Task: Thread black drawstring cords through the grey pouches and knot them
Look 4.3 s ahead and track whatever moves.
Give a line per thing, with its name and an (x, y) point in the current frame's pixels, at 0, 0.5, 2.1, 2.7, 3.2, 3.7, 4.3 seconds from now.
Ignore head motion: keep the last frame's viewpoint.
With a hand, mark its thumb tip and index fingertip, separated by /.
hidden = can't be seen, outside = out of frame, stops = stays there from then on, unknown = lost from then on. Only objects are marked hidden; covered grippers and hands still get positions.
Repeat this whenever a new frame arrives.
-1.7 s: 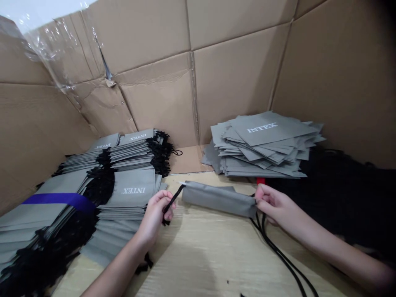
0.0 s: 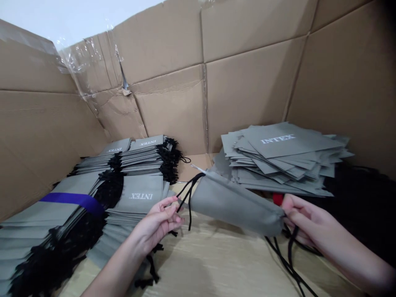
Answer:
grey INTEX pouch: (237, 205) (238, 206) hidden (246, 202) (244, 201) (240, 212) (237, 218)
black drawstring cord: (189, 191) (182, 194) (191, 194) (186, 191) (191, 198) (181, 207) (189, 226)
thin metal threading needle: (235, 186) hidden hidden (243, 192) (243, 189) (238, 205) (235, 212)
left hand: (181, 208)/(178, 199) (163, 196)/(166, 192) (189, 212)/(183, 207) (153, 197)/(154, 186) (169, 203)/(169, 199) (150, 187)/(151, 191) (187, 212)/(192, 221)

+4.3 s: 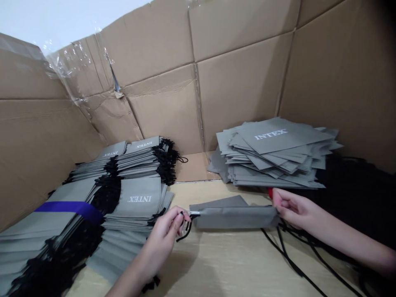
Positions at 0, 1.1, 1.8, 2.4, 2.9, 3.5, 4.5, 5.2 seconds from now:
grey INTEX pouch: (234, 215) (235, 220) (236, 217) (232, 214) (220, 224) (219, 224) (218, 235) (207, 233)
black drawstring cord: (186, 227) (190, 227) (190, 227) (184, 242) (184, 282) (181, 279) (261, 216) (242, 210)
thin metal threading needle: (232, 210) (233, 216) (234, 215) (231, 215) (247, 212) (267, 208) (298, 201) (294, 194)
left hand: (184, 213)/(190, 222) (189, 224)/(191, 226) (189, 220)/(194, 221) (167, 200)/(177, 201) (199, 234)/(191, 249) (198, 229)/(181, 242) (197, 236)/(178, 252) (184, 228)/(172, 251)
right hand: (270, 211)/(282, 212) (274, 216)/(284, 215) (275, 218)/(282, 216) (271, 211)/(279, 214) (262, 213)/(256, 217) (293, 200)/(285, 208) (382, 186)/(355, 191) (351, 181)/(348, 188)

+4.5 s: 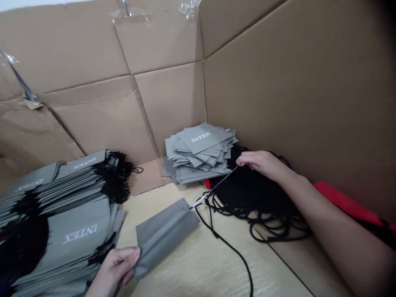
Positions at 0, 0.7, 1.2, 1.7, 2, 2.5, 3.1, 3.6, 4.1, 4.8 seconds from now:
grey INTEX pouch: (166, 235) (158, 237) (154, 243) (135, 241) (134, 250) (143, 255) (152, 258) (157, 224) (150, 223) (152, 226)
black drawstring cord: (199, 204) (189, 203) (186, 205) (173, 189) (157, 214) (167, 223) (170, 225) (175, 227) (163, 253) hidden
thin metal threading needle: (218, 184) (217, 179) (216, 182) (216, 164) (221, 164) (190, 199) stops
left hand: (143, 247)/(127, 273) (131, 244)/(121, 275) (127, 248)/(114, 277) (104, 251)/(90, 281) (92, 258)/(79, 289) (103, 256)/(88, 289) (114, 261)/(103, 288) (162, 236)/(166, 233) (152, 249)/(158, 247) (154, 257)/(160, 249)
right hand: (251, 162)/(242, 168) (241, 162)/(241, 167) (244, 164)/(239, 168) (242, 160)/(240, 164) (240, 156)/(235, 160) (179, 208)/(170, 200) (170, 232)/(163, 224) (174, 233)/(166, 220) (177, 262)/(164, 261) (172, 252)/(163, 251)

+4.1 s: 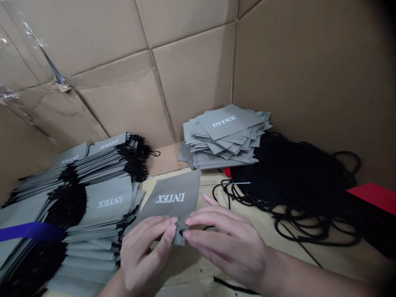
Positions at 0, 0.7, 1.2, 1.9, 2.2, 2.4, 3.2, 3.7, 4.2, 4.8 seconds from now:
grey INTEX pouch: (170, 205) (172, 207) (172, 208) (176, 210) (176, 211) (177, 211) (195, 200) (199, 205) (194, 233) (183, 244)
black drawstring cord: (183, 233) hidden hidden hidden hidden hidden (175, 251) (176, 254) (168, 259) (168, 264)
left hand: (172, 228)/(177, 227) (173, 234)/(180, 229) (179, 234)/(187, 233) (183, 240)/(191, 239) (186, 240)/(194, 241) (186, 240)/(194, 237) (169, 223)/(167, 224) (169, 221)/(170, 222) (170, 212)/(174, 231) (174, 212)/(175, 232)
right hand: (197, 244)/(184, 240) (192, 234)/(183, 231) (190, 232)/(187, 234) (188, 235)/(190, 239) (192, 229)/(196, 240) (193, 226)/(200, 239) (196, 247)/(176, 246) (201, 242)/(176, 229) (204, 211)/(193, 216) (184, 227)/(181, 229)

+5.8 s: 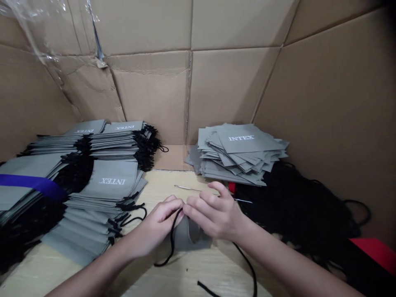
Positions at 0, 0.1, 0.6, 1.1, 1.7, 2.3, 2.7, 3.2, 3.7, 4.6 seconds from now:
grey INTEX pouch: (189, 233) (187, 232) (189, 240) (193, 243) (187, 234) (180, 233) (178, 233) (179, 229) (180, 223) (185, 199)
black drawstring cord: (172, 241) (171, 239) (174, 247) (169, 244) (171, 241) (169, 245) (165, 235) (174, 234) (182, 235) (218, 190)
left hand: (187, 209)/(185, 223) (188, 209)/(183, 224) (180, 208)/(178, 227) (177, 209)/(178, 224) (179, 206)/(179, 222) (181, 213)/(184, 224) (181, 211)/(183, 225) (182, 206)/(176, 221) (178, 210)/(169, 221) (162, 194)/(150, 204)
right hand: (191, 209)/(184, 209) (193, 206)/(185, 209) (195, 211)/(188, 220) (190, 215)/(186, 223) (186, 208)/(184, 213) (183, 207)/(183, 218) (186, 206)/(184, 218) (195, 199)/(192, 212) (185, 211)/(185, 212) (222, 172)/(228, 184)

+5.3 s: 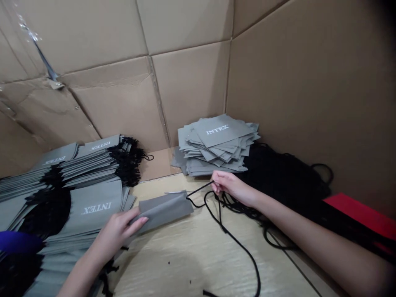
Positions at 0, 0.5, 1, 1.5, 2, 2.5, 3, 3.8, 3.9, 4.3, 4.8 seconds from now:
grey INTEX pouch: (162, 211) (161, 212) (158, 215) (160, 209) (159, 197) (164, 196) (165, 204) (155, 209) (161, 213) (170, 220) (182, 230)
black drawstring cord: (199, 191) (198, 193) (192, 206) (197, 194) (195, 188) (197, 194) (204, 188) (199, 187) (197, 187) (194, 197) (200, 201)
left hand: (142, 217)/(135, 227) (141, 221)/(132, 230) (141, 223)/(133, 232) (135, 217)/(133, 215) (132, 203)/(130, 208) (136, 203)/(136, 195) (192, 197)/(192, 196) (186, 193)/(186, 198) (185, 191)/(186, 198) (190, 197)/(186, 206) (197, 205)/(200, 217)
right hand: (211, 178)/(218, 185) (215, 176)/(221, 186) (202, 205)/(192, 193) (206, 190)/(201, 193) (205, 184)/(199, 185) (205, 186)/(202, 187) (212, 177)/(215, 181) (210, 178)/(208, 180) (210, 178)/(205, 178) (200, 199)/(197, 203) (204, 193)/(214, 209)

